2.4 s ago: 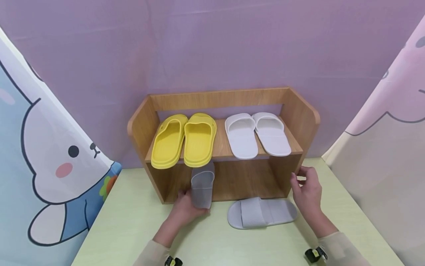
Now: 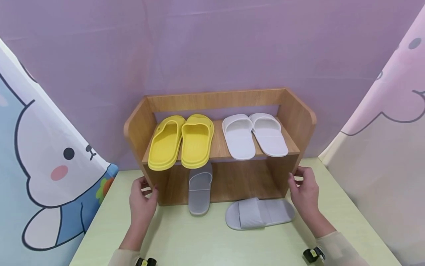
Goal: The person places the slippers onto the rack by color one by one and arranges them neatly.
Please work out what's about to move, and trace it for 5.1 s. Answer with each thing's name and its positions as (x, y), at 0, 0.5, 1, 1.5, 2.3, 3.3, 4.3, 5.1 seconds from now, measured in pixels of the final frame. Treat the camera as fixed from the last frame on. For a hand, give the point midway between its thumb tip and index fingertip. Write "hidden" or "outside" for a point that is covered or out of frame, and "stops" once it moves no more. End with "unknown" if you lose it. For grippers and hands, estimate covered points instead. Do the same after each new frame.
gray slipper: (259, 214) (259, 214) (259, 214) (259, 214) (259, 214) (256, 214) (251, 199) (242, 186)
right hand: (293, 173) (293, 173) (294, 173) (288, 188) (269, 211) (269, 217) (264, 207) (254, 198)

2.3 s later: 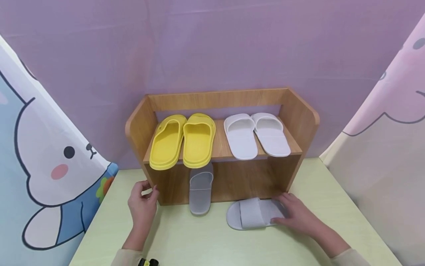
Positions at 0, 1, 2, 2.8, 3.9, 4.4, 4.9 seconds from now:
gray slipper: (260, 214) (258, 214) (252, 199) (243, 186) (235, 176) stops
right hand: (271, 211) (271, 217) (265, 207) (255, 198) (246, 186) (244, 186) (242, 186)

